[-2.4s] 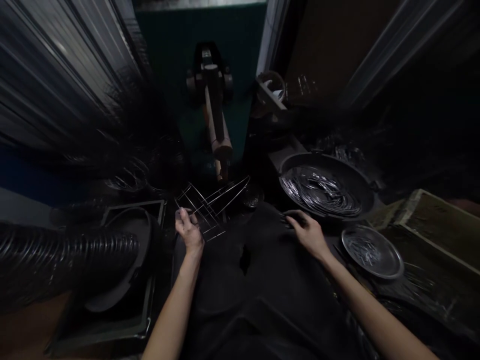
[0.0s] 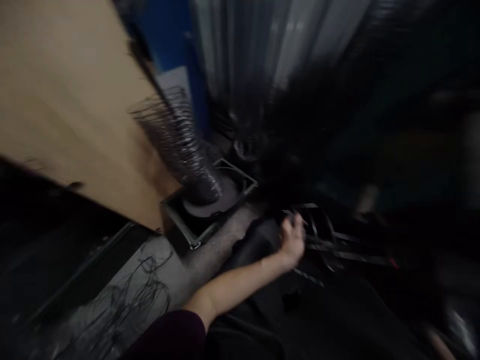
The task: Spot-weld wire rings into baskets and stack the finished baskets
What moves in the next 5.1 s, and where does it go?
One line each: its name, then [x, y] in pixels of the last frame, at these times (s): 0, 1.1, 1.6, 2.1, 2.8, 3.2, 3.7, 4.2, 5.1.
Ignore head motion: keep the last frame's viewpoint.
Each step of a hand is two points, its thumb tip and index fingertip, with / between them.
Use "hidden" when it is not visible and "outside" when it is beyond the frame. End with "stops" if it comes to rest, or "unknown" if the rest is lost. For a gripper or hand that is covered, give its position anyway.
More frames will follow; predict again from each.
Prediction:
round wire basket: hidden hidden [161, 108] [283, 174] [358, 296] [413, 333] [364, 307] [336, 287] [367, 263]
curved wire strip: hidden hidden hidden hidden hidden outside outside [382, 262] [399, 234]

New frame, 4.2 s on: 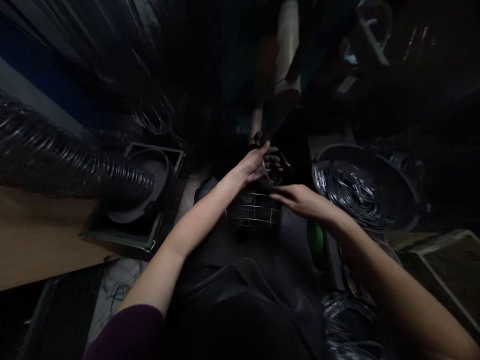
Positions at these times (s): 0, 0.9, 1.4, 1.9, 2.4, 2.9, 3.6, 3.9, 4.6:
round wire basket: [253, 208] [259, 179] [260, 167] [260, 166] stops
curved wire strip: [270, 172] [270, 146] [264, 146] [269, 146] [266, 149] [270, 125] [306, 151] stops
curved wire strip: hidden hidden hidden hidden hidden hidden [419, 154] [381, 174] [331, 181]
left hand: [267, 143]/[278, 151] [249, 181]/[247, 150] [248, 166]/[241, 131] [247, 163]/[239, 127] [248, 157]/[241, 117] [239, 167]/[230, 133] [298, 203]/[309, 191] [367, 172]/[357, 187] [335, 189]/[332, 197]
right hand: [271, 194]/[272, 197] [268, 125]/[273, 125] [266, 110]/[268, 120] [263, 113]/[270, 120] [265, 110]/[265, 117] [318, 133]/[315, 133] [412, 158]/[397, 165] [403, 155]/[380, 165] [365, 193]/[347, 189]

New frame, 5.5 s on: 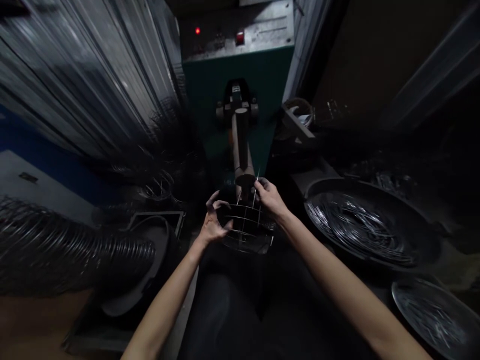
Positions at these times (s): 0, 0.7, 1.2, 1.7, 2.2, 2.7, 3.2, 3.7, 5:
round wire basket: [247, 227] [243, 222] [241, 223] [270, 308] [248, 285] [271, 281] [268, 274] [268, 279] [257, 242]
curved wire strip: [257, 192] [253, 203] [256, 204] hidden hidden hidden hidden hidden hidden
left hand: [234, 221]/[219, 193] [229, 214]/[211, 186] [229, 213]/[215, 184] [239, 271]/[229, 234] [225, 243]/[228, 237] [271, 212]/[268, 205] [279, 227]/[283, 232] [285, 229]/[290, 237] [247, 247]/[244, 235]
right hand: [251, 179]/[251, 181] [246, 177]/[246, 182] [247, 175]/[247, 174] [295, 274]/[287, 257] [277, 233]/[266, 229] unknown

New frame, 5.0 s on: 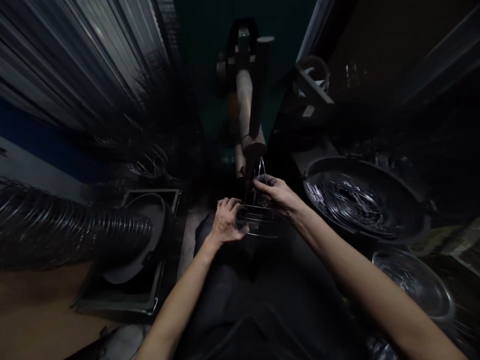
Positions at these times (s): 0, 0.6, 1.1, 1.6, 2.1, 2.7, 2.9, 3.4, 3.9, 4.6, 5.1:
round wire basket: [257, 218] [249, 199] [247, 191] [250, 196] [252, 204] [254, 204] [251, 204] [251, 200] [252, 199] [241, 194] [241, 195]
left hand: [247, 223]/[245, 210] [240, 201]/[235, 185] [239, 194]/[233, 176] [237, 192]/[228, 173] [240, 208]/[241, 191] [236, 206]/[239, 192] [236, 206]/[238, 193] [237, 207]/[231, 185] [243, 200]/[231, 174] [236, 191]/[220, 166] [234, 190]/[217, 163]
right hand: [254, 180]/[257, 181] [248, 160]/[254, 163] [246, 158]/[257, 160] [256, 148]/[259, 155] [266, 138]/[265, 144] [268, 141]/[271, 140] [261, 151]/[264, 155] [260, 162]/[262, 165] [258, 160]/[262, 165] [247, 153]/[253, 158] [245, 154]/[253, 158]

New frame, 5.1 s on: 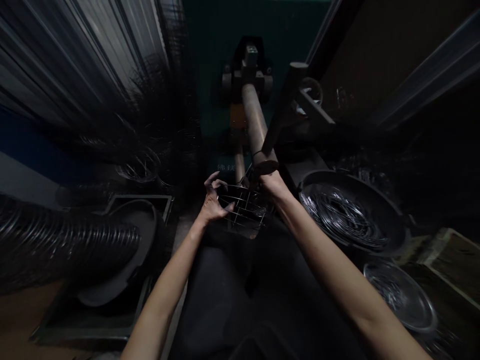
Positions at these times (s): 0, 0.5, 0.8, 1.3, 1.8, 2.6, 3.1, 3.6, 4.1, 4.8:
round wire basket: [245, 208] [246, 208] [251, 210] [271, 228] [301, 331] [285, 345] [273, 337] [273, 332] [272, 339] [276, 339]
left hand: [236, 202]/[220, 174] [236, 202]/[219, 173] [238, 213]/[227, 183] [271, 231]/[271, 242] [255, 238]/[248, 244] [247, 243]/[246, 238] [241, 243]/[248, 229] [240, 241]/[245, 229] [240, 237]/[248, 226] [236, 210]/[243, 203]

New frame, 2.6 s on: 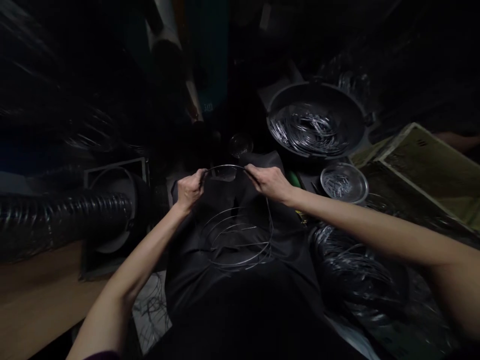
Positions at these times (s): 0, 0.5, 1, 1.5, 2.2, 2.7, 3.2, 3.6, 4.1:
round wire basket: [239, 233] [234, 232] [232, 229] [233, 234] [230, 231] [224, 217] [221, 215] [223, 216] [220, 212]
left hand: [204, 175]/[205, 173] [202, 178]/[208, 165] [201, 176]/[204, 165] [202, 174]/[208, 163] [182, 147]/[190, 139] [176, 133]/[183, 131] [178, 129]/[181, 130] [179, 131]/[181, 135] [175, 128]/[179, 136]
right hand: [245, 176]/[244, 173] [235, 171]/[228, 162] [251, 185]/[248, 183] [233, 164]/[230, 162] [223, 140]/[205, 131] [213, 126]/[204, 121] [206, 122]/[205, 121] [209, 124]/[208, 123] [210, 121]/[214, 127]

